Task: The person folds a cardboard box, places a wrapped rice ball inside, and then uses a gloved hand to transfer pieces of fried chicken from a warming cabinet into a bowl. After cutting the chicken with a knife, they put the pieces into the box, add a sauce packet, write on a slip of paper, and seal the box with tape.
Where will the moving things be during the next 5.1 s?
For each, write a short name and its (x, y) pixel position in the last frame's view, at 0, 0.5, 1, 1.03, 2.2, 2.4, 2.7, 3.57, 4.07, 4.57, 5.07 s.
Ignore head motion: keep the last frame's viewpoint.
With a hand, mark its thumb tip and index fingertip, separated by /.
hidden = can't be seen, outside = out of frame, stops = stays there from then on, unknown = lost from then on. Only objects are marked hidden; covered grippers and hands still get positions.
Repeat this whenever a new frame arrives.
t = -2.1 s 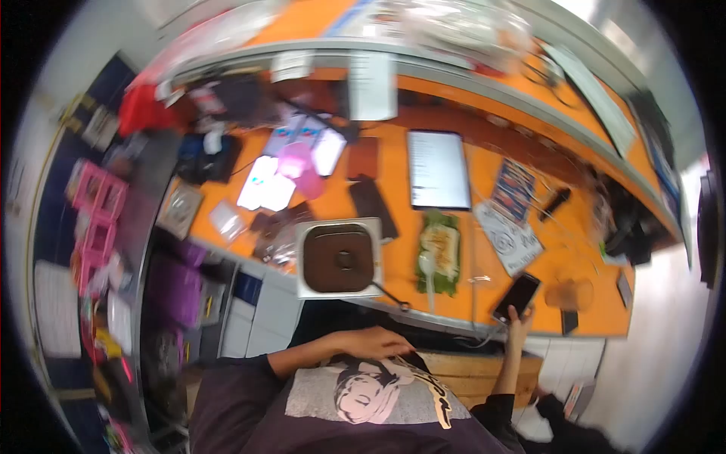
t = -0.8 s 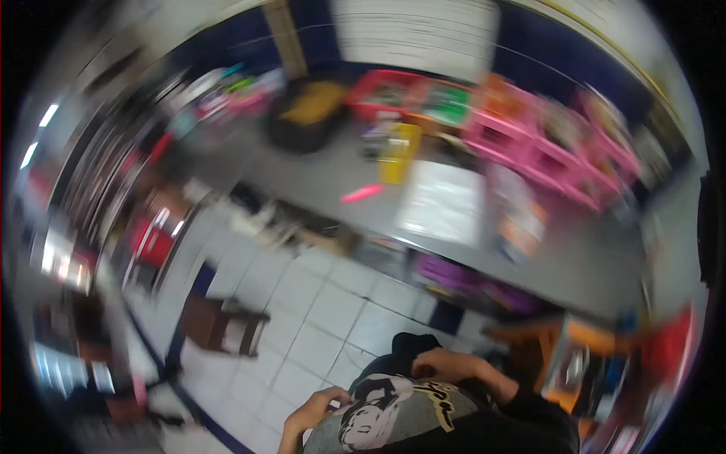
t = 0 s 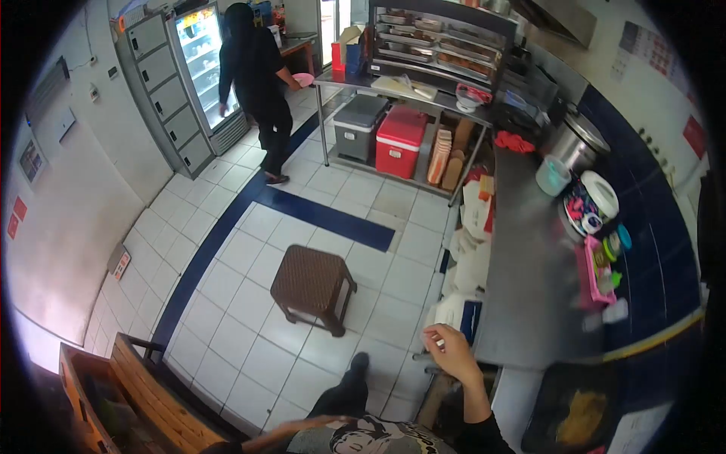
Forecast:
cardboard takeaway box: hidden hidden hidden hidden (356, 44) (356, 44) (354, 45) (360, 49) (339, 19) (355, 13) (457, 88)
left hand: (347, 423)/(357, 419) (360, 277)/(357, 277) (329, 187)/(327, 190) (329, 185)/(327, 189) (334, 36)/(335, 36) (345, 36)/(346, 35) (349, 53)/(348, 48) (352, 55)/(349, 53) (352, 59)/(351, 59) (327, 29)/(324, 28) (419, 38)/(420, 36)
right hand: (427, 339)/(427, 331) (430, 189)/(429, 189) (461, 109)/(465, 104) (461, 110)/(465, 105) (353, 15)/(352, 12) (354, 10)/(354, 9) (358, 35)/(359, 36) (354, 51)/(354, 53) (335, 17)/(338, 17) (340, 16)/(340, 14) (436, 91)/(438, 87)

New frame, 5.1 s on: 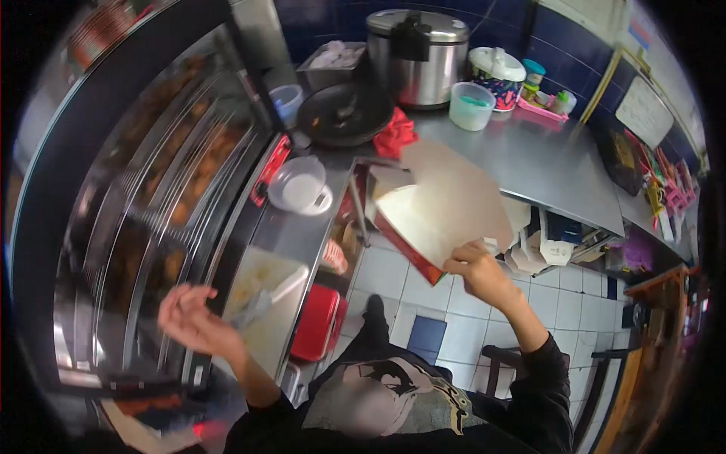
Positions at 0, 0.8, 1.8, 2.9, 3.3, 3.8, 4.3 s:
cardboard takeaway box: (437, 216) (457, 124) stops
paper-wrapped rice ball: hidden (346, 59) (449, 115) (443, 135) (440, 143) stops
left hand: (186, 300)/(171, 288) (350, 70)/(347, 61) (425, 141)/(412, 135) (234, 327)/(232, 318) (168, 362)/(169, 337) (174, 377)/(173, 349) (149, 397)/(152, 351)
right hand: (464, 277)/(446, 270) (488, 145)/(478, 134) (449, 124)/(456, 124) (225, 322)/(223, 320) (199, 357)/(195, 357) (216, 376)/(204, 379) (153, 316)/(152, 314)

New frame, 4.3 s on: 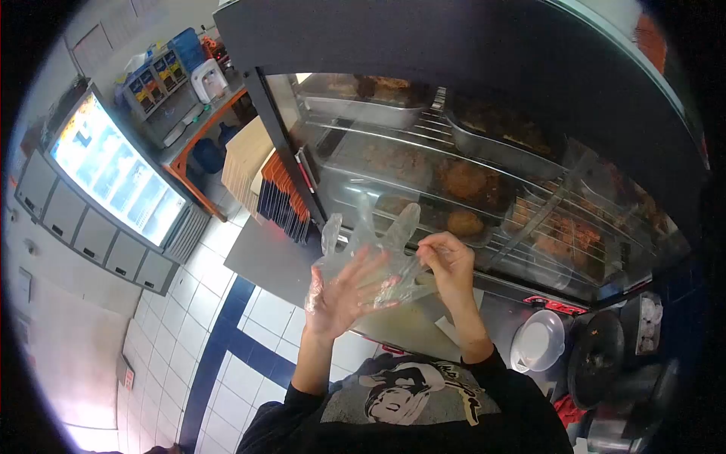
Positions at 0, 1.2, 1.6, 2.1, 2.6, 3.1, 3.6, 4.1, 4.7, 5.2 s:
sliding glass cabinet door: (408, 170) (403, 167) (539, 211) (591, 231) (585, 232) stops
left hand: (310, 264)/(372, 249) (326, 153)/(296, 153) (471, 215)/(461, 189) (474, 135)/(479, 122) (452, 139)/(469, 127) (466, 115)/(461, 113) (461, 112)/(455, 111) (461, 108)/(457, 106) (488, 119)/(485, 115) (492, 116)/(490, 111)
right hand: (419, 251)/(419, 246) (393, 323)/(386, 322) (451, 285)/(447, 284) (494, 283)/(492, 277) (522, 199)/(550, 193) (519, 237)/(576, 241) (501, 296)/(543, 285) (511, 300)/(553, 288) (519, 293)/(558, 278) (523, 310)/(556, 297)

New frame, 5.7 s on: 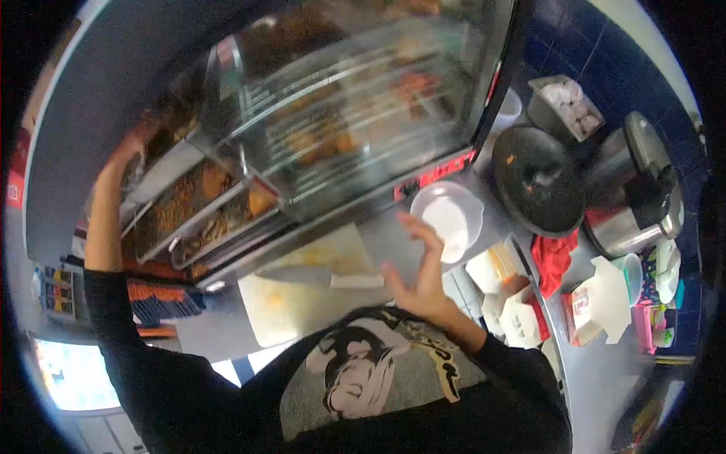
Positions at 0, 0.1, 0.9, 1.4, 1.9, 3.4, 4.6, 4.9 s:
handful of fried chicken pieces: (150, 123) (151, 127) (432, 214) (444, 223) stops
left hand: (164, 133)/(168, 121) (162, 136)/(165, 123) (423, 224)/(427, 212) (285, 172)/(268, 151) (165, 121)/(163, 112) unknown
right hand: (389, 263)/(412, 224) (397, 265)/(421, 223) (439, 324)/(445, 293) (447, 318)/(453, 288) (408, 326)/(403, 298) (367, 320)/(363, 293) (358, 323)/(354, 301) (363, 322)/(359, 301)

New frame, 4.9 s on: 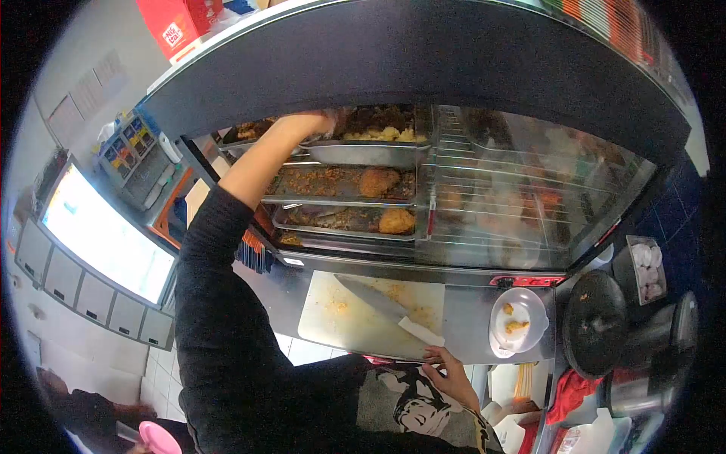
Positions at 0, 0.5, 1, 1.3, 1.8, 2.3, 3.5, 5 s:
handful of fried chicken pieces: hidden hidden (392, 118) (395, 121) (376, 114) (305, 141) (518, 309) (518, 309)
left hand: (310, 81)/(328, 71) (355, 115)/(352, 101) (400, 134)/(399, 117) (403, 139)/(407, 123) (368, 129)/(367, 110) (327, 136)/(321, 123) (394, 142)/(383, 132) (379, 144)/(375, 115)
right hand: (423, 367)/(428, 349) (422, 369)/(426, 352) (424, 370)/(428, 354) (426, 371)/(430, 354) (426, 371)/(431, 355) (427, 371)/(433, 356) (455, 387)/(462, 376) (423, 376)/(426, 364)

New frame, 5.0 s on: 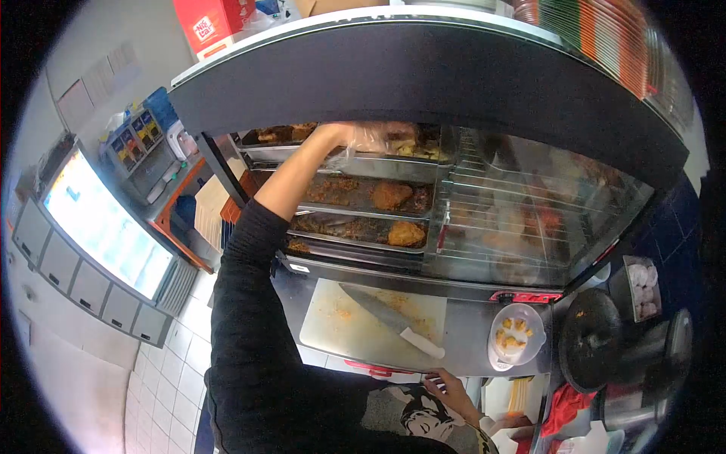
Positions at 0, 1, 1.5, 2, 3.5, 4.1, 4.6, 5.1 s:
handful of fried chicken pieces: hidden (397, 139) (380, 130) (354, 140) (491, 331) (505, 336) stops
left hand: (401, 159)/(396, 130) (394, 151)/(399, 129) (381, 131)/(382, 123) (355, 138)/(349, 123) (498, 329)/(496, 329) (439, 272)/(429, 266) (426, 276)/(425, 264) (431, 312)/(432, 301)
right hand: (425, 384)/(428, 373) (422, 383)/(426, 373) (424, 382)/(428, 371) (421, 383)/(425, 373) (439, 400)/(443, 389) (462, 399)/(465, 390) (455, 398)/(457, 389) (461, 397)/(464, 387)

